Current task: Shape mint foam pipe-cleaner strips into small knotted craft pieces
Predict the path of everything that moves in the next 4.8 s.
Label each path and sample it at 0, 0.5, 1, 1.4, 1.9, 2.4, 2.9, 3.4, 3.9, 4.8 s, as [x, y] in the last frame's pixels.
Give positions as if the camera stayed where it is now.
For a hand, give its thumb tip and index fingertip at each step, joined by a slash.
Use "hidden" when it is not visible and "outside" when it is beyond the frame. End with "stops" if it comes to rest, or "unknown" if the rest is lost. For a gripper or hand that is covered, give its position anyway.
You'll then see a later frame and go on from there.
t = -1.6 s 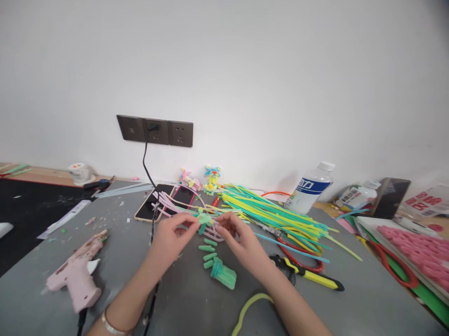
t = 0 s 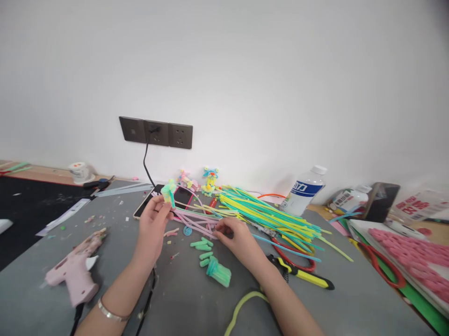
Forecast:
mint and yellow pipe-cleaner figure: [169, 192] [198, 211] [205, 224] [203, 226] [203, 226] [203, 227] [207, 227] [205, 227] stops
left hand: [171, 200]/[169, 200] [193, 216]/[190, 213] [198, 227]/[198, 225] [196, 228]/[196, 227] [196, 229]/[196, 227] [196, 230]/[194, 230] [200, 225]/[203, 226] [200, 226]/[203, 228] [196, 222]/[199, 226] [193, 219]/[196, 222]
right hand: [215, 232]/[216, 233] [223, 225]/[219, 227] [248, 214]/[242, 211] [249, 212]/[245, 215] [246, 214]/[243, 216] [247, 209]/[245, 211] [228, 218]/[225, 223] [250, 212]/[244, 211] [248, 213]/[244, 212] [222, 204]/[221, 208]

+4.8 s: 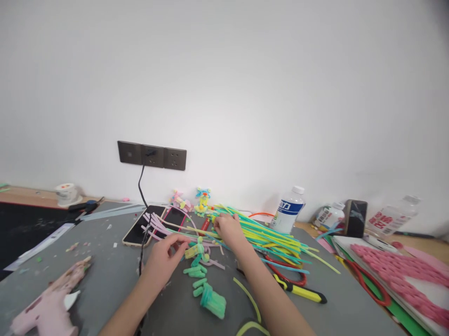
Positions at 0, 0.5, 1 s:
right hand: [215, 224]/[214, 229] [217, 215]/[218, 224] [219, 226]/[215, 228]

